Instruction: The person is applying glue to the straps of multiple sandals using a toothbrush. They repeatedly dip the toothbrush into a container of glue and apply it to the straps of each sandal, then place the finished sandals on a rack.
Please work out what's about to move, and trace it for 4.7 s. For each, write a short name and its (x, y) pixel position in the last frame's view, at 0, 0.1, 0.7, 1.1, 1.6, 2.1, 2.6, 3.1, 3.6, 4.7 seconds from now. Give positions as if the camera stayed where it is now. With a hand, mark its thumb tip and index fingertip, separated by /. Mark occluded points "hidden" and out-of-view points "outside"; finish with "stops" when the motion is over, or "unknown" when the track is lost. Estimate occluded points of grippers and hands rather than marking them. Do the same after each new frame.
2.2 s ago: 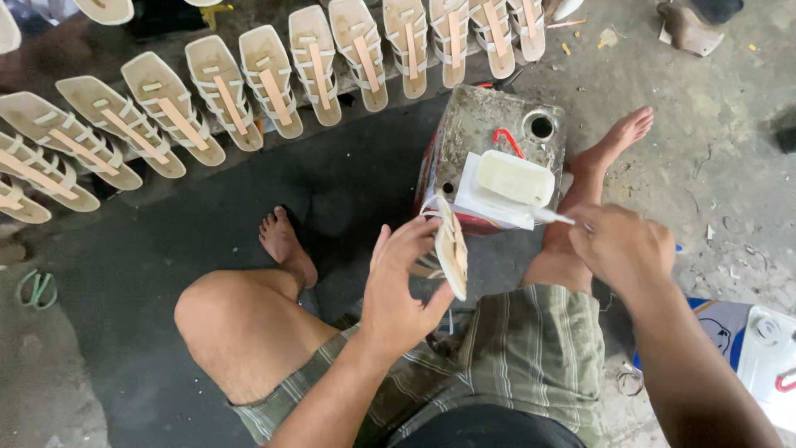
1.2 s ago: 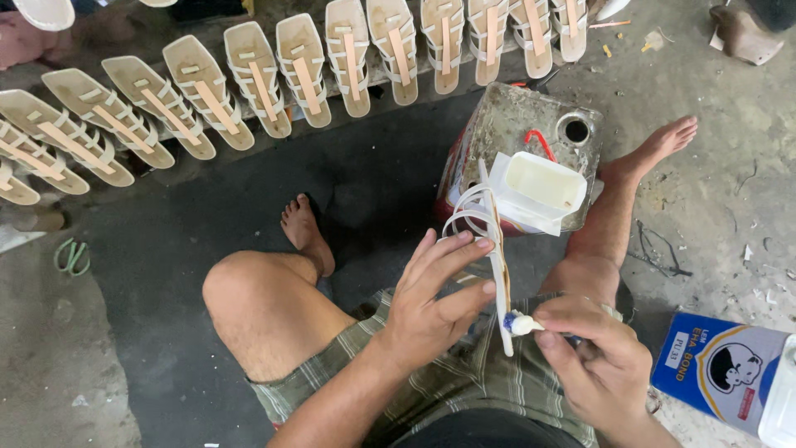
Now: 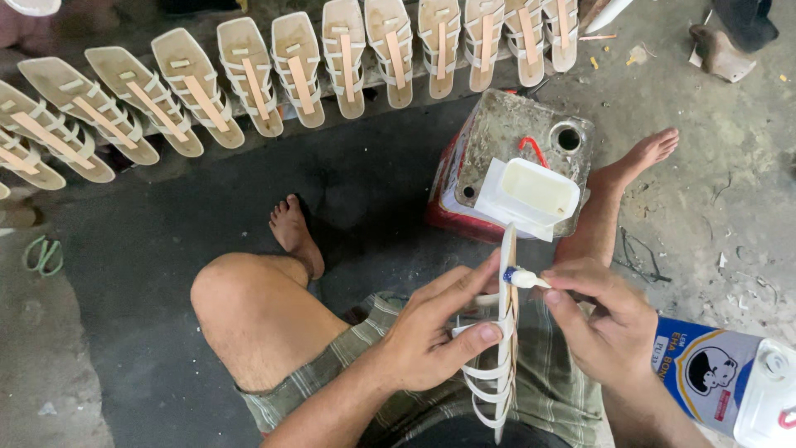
white and blue toothbrush: (545, 285) (540, 286) (543, 289) (540, 316) (543, 306) (535, 328) (578, 211) (574, 303) (544, 330) (550, 339)
white strappy sandal: (504, 333) (501, 339) (501, 337) (498, 331) (499, 327) (493, 324) (492, 321) (497, 313) stops
left hand: (497, 333)/(496, 251) (493, 327)/(494, 248) (495, 316)/(496, 240) (488, 300)/(486, 230) (489, 296)/(484, 227) (481, 297)/(478, 229) (448, 273)/(469, 240) (482, 311)/(464, 230) (487, 307)/(464, 225) (484, 314)/(463, 229)
right hand: (551, 290)/(555, 278) (551, 292)/(555, 280) (556, 292)/(562, 281) (550, 310)/(557, 302) (557, 308)/(560, 298) (547, 328)/(550, 318) (568, 209)/(563, 201) (571, 309)/(566, 294) (555, 335)/(553, 321) (561, 342)/(563, 327)

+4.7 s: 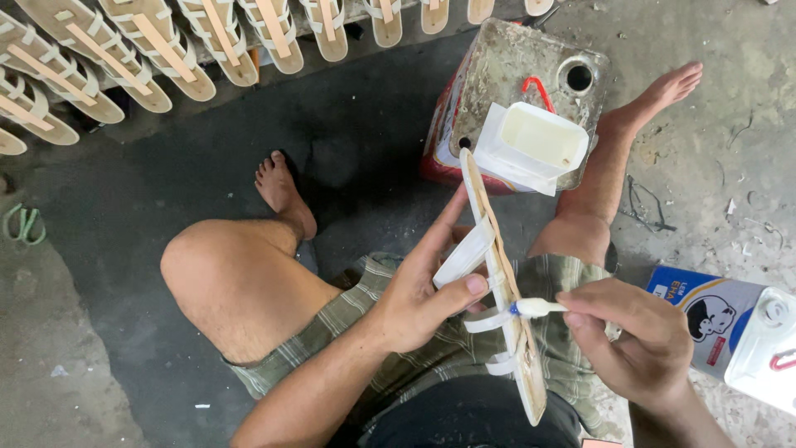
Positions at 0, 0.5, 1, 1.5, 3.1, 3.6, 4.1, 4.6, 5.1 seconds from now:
white and blue toothbrush: (557, 307) (552, 327) (530, 313) (522, 298) hidden hidden hidden (514, 250) (574, 288)
white strappy sandal: (500, 284) (493, 282) (490, 289) (488, 300) hidden hidden hidden hidden hidden
white strappy sandal: hidden hidden hidden hidden hidden hidden hidden (403, 179) (493, 197)
left hand: (487, 287)/(463, 189) (479, 285)/(459, 190) (469, 285)/(455, 197) (464, 306)/(453, 207) (374, 85)/(350, 55) (383, 92)/(359, 62) (338, 73)/(323, 36) (287, 242)/(331, 110) (495, 336)/(300, 145)
right hand: (569, 311)/(573, 296) (566, 329)/(568, 316) (543, 316)/(538, 300) (542, 290)/(540, 276) unknown

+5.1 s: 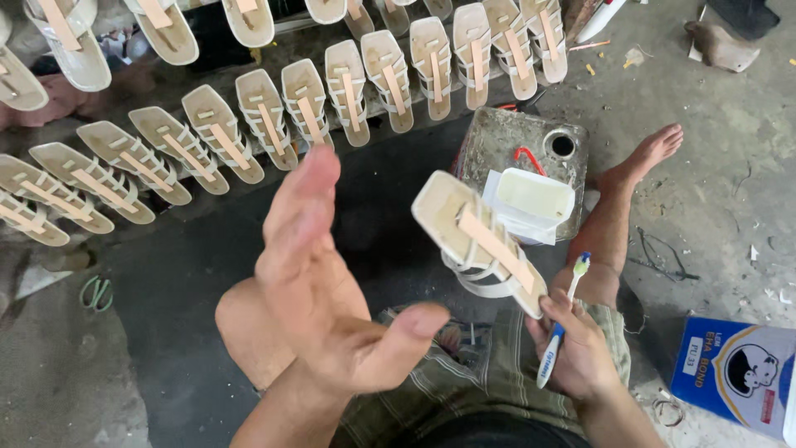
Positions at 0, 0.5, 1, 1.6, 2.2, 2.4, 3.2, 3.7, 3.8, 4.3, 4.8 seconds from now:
white and blue toothbrush: (561, 321) (547, 332) (568, 216) (551, 307) (539, 307) (536, 329) (542, 320) (539, 320) (539, 332) (537, 315) (530, 306)
white strappy sandal: (481, 245) (459, 271) (445, 265) (485, 277) (487, 279) (486, 282) (501, 301) (502, 316) (498, 312) (495, 323) (478, 351)
left hand: (435, 305)/(317, 195) (435, 292)/(435, 210) (472, 311)/(431, 222) (502, 346)/(476, 292) (500, 347)/(486, 306) (502, 351)/(482, 306) (507, 364)/(492, 301) (505, 376)/(488, 290) (504, 373)/(484, 285) (498, 365)/(489, 280) (465, 319)/(491, 272)
right hand: (551, 300)/(551, 297) (535, 312)/(530, 315) (571, 227)/(566, 215) (561, 318)/(556, 297) (537, 313)/(543, 300) (539, 329)/(539, 313) (547, 327)/(550, 317) (546, 330)/(550, 319) (542, 336)/(546, 326) (541, 323)/(548, 313) (536, 309)/(544, 303)

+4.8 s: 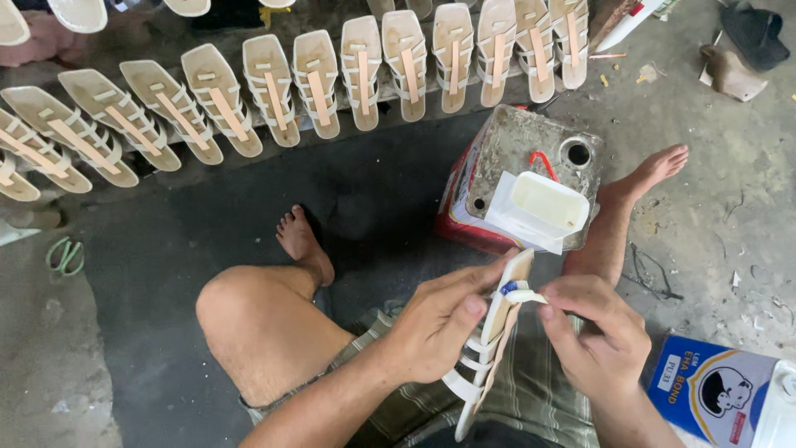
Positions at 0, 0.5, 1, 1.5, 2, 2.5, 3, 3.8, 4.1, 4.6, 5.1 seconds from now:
white and blue toothbrush: (540, 299) (528, 316) (537, 323) (557, 278) (596, 226) (612, 266) (543, 297) (551, 298) (549, 310) (560, 329) (556, 342)
white strappy sandal: (490, 339) (484, 343) (486, 345) (488, 353) (483, 319) (497, 325) (512, 337) (513, 340) (513, 336) (513, 335) (505, 325)
left hand: (483, 304)/(507, 259) (476, 281)/(502, 271) (479, 279)/(505, 290) (466, 278)/(501, 289) (438, 242)/(485, 257) (463, 256)/(485, 236) (488, 282)/(496, 246) (492, 287)/(497, 246) (497, 309)/(494, 241) (504, 344)/(490, 237) (495, 322)/(471, 223)
right hand: (545, 302)/(555, 297) (536, 316)/(545, 307) (551, 319)/(557, 309) (563, 296)/(567, 282) (587, 228)/(585, 218) (600, 266)/(597, 256) (553, 299)/(558, 290) (562, 298)/(568, 291) (561, 309)/(566, 300) (573, 323)/(578, 315) (567, 337)/(573, 327)

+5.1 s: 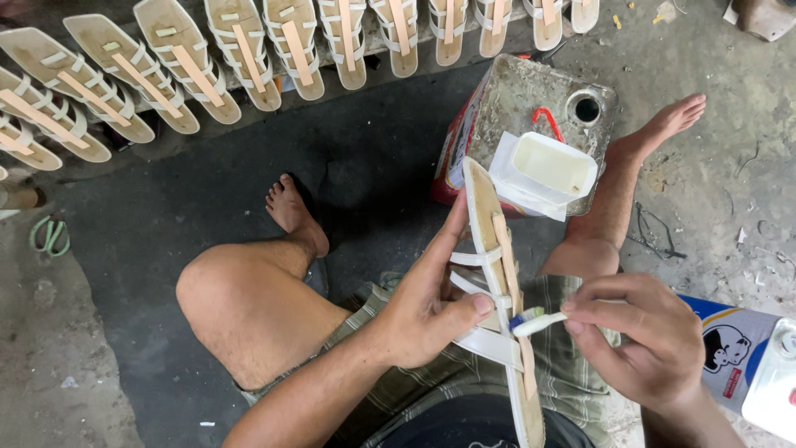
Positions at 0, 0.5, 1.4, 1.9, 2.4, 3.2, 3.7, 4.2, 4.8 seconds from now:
white and blue toothbrush: (557, 319) (559, 303) (558, 274) (585, 346) (549, 292) (627, 234) (532, 253) (529, 268) (522, 288)
white strappy sandal: (502, 305) (507, 309) (512, 323) (466, 255) (454, 201) (465, 210) (489, 221) (494, 220) (486, 208)
left hand: (492, 303)/(466, 192) (496, 310)/(472, 197) (498, 336)/(488, 217) (445, 268)/(413, 167) (419, 241)/(487, 211) (431, 225)/(478, 251) (459, 257)/(504, 255) (465, 262)/(508, 225) (453, 245)/(494, 276)
right hand: (569, 313)/(576, 303) (575, 305)/(583, 299) (572, 284)/(580, 273) (543, 362)/(528, 326) (513, 304)/(507, 277) (610, 235)/(604, 222) (543, 263)/(551, 255) (544, 273)/(553, 268) (533, 293)/(543, 285)

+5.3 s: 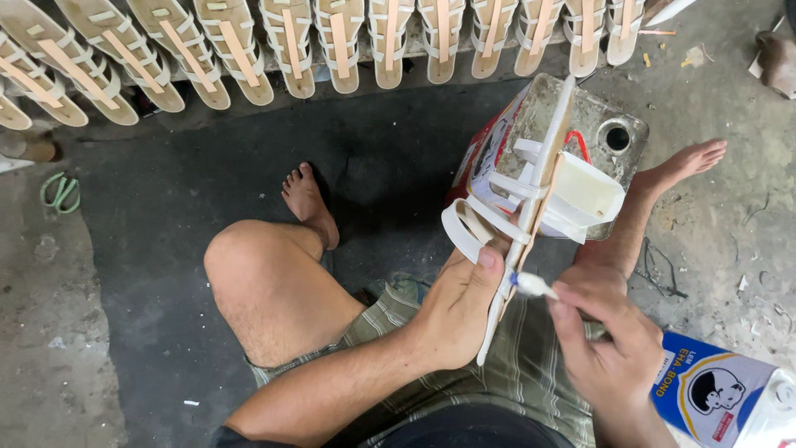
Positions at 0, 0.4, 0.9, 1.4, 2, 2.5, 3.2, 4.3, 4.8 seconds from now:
white and blue toothbrush: (547, 292) (519, 325) (552, 349) (667, 305) (626, 209) (618, 296) (576, 328) (605, 269) (597, 283)
white strappy sandal: (522, 219) (508, 211) (489, 209) (538, 228) (505, 223) (553, 256) (550, 244) (566, 319) (553, 337)
left hand: (490, 253)/(524, 256) (478, 236)/(516, 272) (466, 219)/(510, 242) (529, 288)/(537, 243) (508, 262)/(491, 197) (531, 292)/(534, 284) (528, 290)/(544, 280) (558, 333)/(573, 250) (555, 316)/(567, 230)
right hand: (557, 296)/(565, 291) (533, 323)/(541, 314) (509, 343)/(545, 314) (598, 271)/(626, 268) (617, 208)/(610, 199) (620, 307)/(613, 285) (582, 336)/(589, 324) (612, 281)/(616, 267) (612, 291)/(618, 281)

